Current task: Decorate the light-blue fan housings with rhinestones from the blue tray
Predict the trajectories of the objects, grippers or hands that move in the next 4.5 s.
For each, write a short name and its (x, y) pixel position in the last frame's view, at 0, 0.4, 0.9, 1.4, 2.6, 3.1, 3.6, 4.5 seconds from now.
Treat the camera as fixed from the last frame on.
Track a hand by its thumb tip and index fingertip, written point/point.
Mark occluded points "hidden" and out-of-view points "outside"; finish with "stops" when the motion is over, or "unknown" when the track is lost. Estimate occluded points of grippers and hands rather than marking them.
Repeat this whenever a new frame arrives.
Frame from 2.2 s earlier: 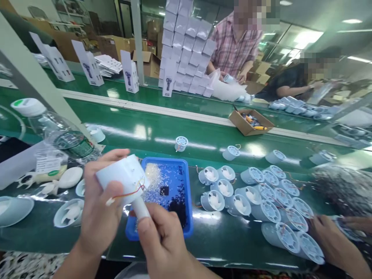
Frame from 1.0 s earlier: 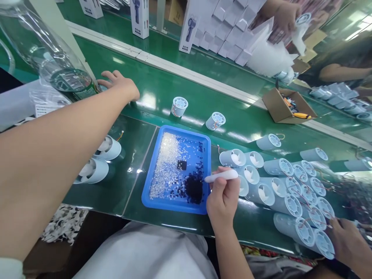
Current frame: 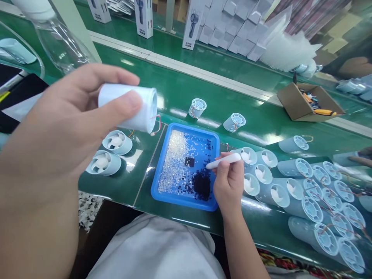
white rhinestone picker pen: (224, 160) (223, 160) (215, 158) (213, 153) (176, 180) (199, 180) (225, 157) (219, 154)
light-blue fan housing: (128, 108) (115, 135) (127, 139) (146, 142) (149, 150) (178, 143) (184, 104) (209, 114)
left hand: (137, 97)/(131, 78) (110, 122)/(115, 114) (113, 124)/(116, 123) (133, 130)/(140, 130) (148, 132)/(142, 153) (191, 130)/(178, 137) (191, 108)/(193, 97) (155, 80)/(155, 75)
right hand: (222, 160)/(220, 155) (221, 160)/(220, 155) (209, 158)/(211, 155) (207, 153)/(210, 150) (175, 183)/(173, 188) (205, 190)/(179, 193) (227, 156)/(224, 153) (219, 152)/(217, 148)

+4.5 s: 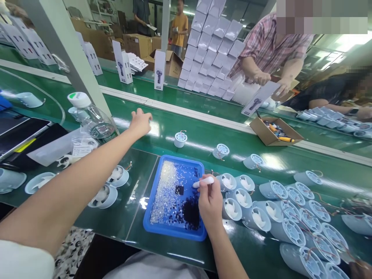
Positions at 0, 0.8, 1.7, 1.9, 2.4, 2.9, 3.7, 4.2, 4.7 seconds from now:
white rhinestone picker pen: (203, 182) (195, 180) (196, 199) (177, 195) (172, 223) (184, 194) (214, 191) (209, 189) (209, 190)
light-blue fan housing: hidden (131, 148) (159, 175) (151, 169) (158, 189) (172, 166) (174, 134) (205, 142) (205, 142)
left hand: (152, 124)/(152, 121) (115, 136)/(122, 137) (154, 171)/(153, 176) (152, 164)/(145, 174) (154, 168)/(149, 192) (183, 157)/(174, 162) (177, 144)/(178, 130) (165, 150)/(169, 145) (132, 183)/(131, 171)
right hand: (203, 180)/(202, 177) (192, 179)/(191, 175) (197, 200)/(200, 196) (173, 201)/(174, 201) (167, 222)/(153, 227) (181, 200)/(170, 206) (211, 190)/(213, 189) (207, 186)/(207, 189) (206, 188)/(206, 188)

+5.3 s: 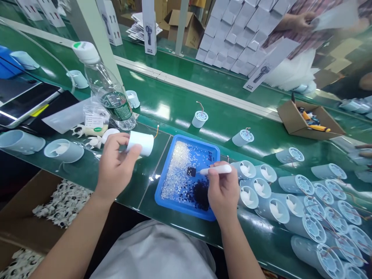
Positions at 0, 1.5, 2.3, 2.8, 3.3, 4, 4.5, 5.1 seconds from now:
white rhinestone picker pen: (216, 170) (210, 172) (218, 191) (181, 188) (196, 186) (231, 171) (217, 165) (219, 169)
light-blue fan housing: (140, 143) (154, 159) (167, 167) (159, 153) (181, 141) (212, 123) stops
light-blue fan housing: (133, 98) (133, 98) (133, 98) (133, 98) (133, 98) (160, 102) (177, 104) (136, 144)
left hand: (139, 145)/(134, 145) (147, 149)/(151, 152) (163, 160)/(162, 165) (160, 141)/(155, 147) unknown
right hand: (209, 168)/(209, 166) (203, 170)/(204, 169) (215, 190)/(224, 185) (257, 193)/(247, 176) (254, 200)/(240, 198) (226, 167)/(223, 168) (217, 163)/(212, 163) (215, 168)/(213, 168)

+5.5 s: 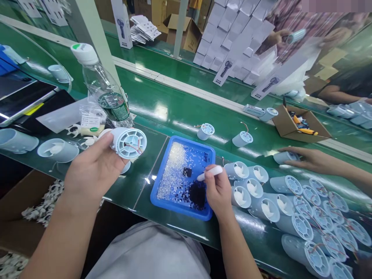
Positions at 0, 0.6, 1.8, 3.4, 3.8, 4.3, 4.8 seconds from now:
white rhinestone picker pen: (209, 173) (207, 171) (205, 169) (168, 236) (205, 180) (213, 202) (207, 202)
light-blue fan housing: (128, 143) (135, 146) (158, 156) hidden (186, 129) (188, 125) (188, 125)
light-blue fan housing: hidden (154, 103) (154, 103) (154, 103) (154, 103) (154, 103) (146, 114)
left hand: (114, 132)/(122, 128) (121, 136)/(124, 134) (150, 144)/(154, 148) unknown
right hand: (207, 171)/(205, 171) (204, 171)/(203, 170) (200, 168)/(201, 172) (163, 238)/(157, 207) (203, 182)/(200, 171) (210, 199)/(207, 198) (202, 201)/(202, 200)

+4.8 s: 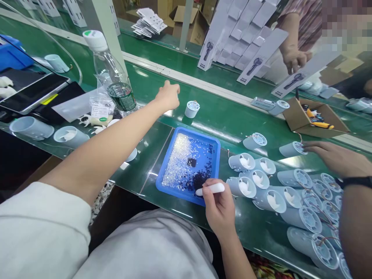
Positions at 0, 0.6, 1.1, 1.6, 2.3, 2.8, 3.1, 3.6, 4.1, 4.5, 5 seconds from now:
white rhinestone picker pen: (210, 189) (206, 188) (215, 165) (216, 172) (228, 164) (201, 155) (201, 155) (210, 155) (205, 158) (222, 171) (216, 178)
light-blue fan housing: (152, 98) (142, 111) (132, 131) (158, 147) (148, 141) (142, 141) (140, 141) (140, 141) (148, 142) (162, 148) (164, 155)
left hand: (182, 103)/(181, 95) (151, 105)/(140, 95) (117, 118)/(121, 124) (154, 136)/(158, 141) (144, 133)/(145, 138) (137, 133)/(137, 138) (136, 134)/(137, 138) (136, 134)/(138, 139) (144, 136)/(145, 141) (162, 143)/(162, 149) (164, 147)/(164, 154)
right hand: (205, 188)/(205, 187) (200, 189)/(199, 186) (207, 165)/(211, 161) (211, 172)/(222, 166) (227, 164)/(229, 161) (200, 154)/(200, 153) (200, 154)/(201, 152) (214, 151)/(211, 151) (200, 157)/(201, 156) (223, 172)/(226, 166) (219, 180)/(223, 174)

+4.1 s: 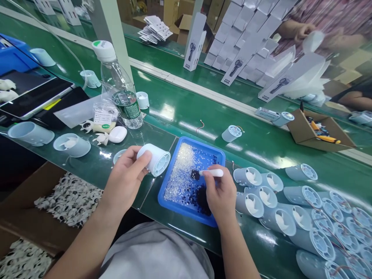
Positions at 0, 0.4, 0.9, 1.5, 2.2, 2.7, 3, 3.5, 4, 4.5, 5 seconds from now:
white rhinestone picker pen: (211, 173) (233, 194) (228, 203) (239, 210) (190, 199) (217, 178) (230, 168) (240, 170) (231, 157) (225, 159) (232, 156)
light-blue fan housing: (155, 160) (170, 172) (173, 190) (177, 194) hidden hidden (219, 105) (211, 117) stops
light-blue fan housing: (142, 100) (142, 100) (142, 100) (142, 100) (142, 100) (142, 100) (142, 100) (176, 108) (174, 108) (132, 140) (129, 144)
left hand: (150, 150)/(150, 155) (169, 160)/(168, 165) (171, 165)/(171, 171) (172, 165)/(171, 171) (171, 150)/(166, 168) (198, 155)/(189, 144) (203, 124)/(197, 109) (176, 118)/(177, 108) (189, 117)/(178, 95) (144, 141)/(136, 125) (138, 143)/(126, 125)
right hand: (206, 171)/(207, 170) (235, 196)/(238, 189) (231, 205)/(235, 199) (244, 214)/(249, 207) (188, 203)/(184, 197) unknown

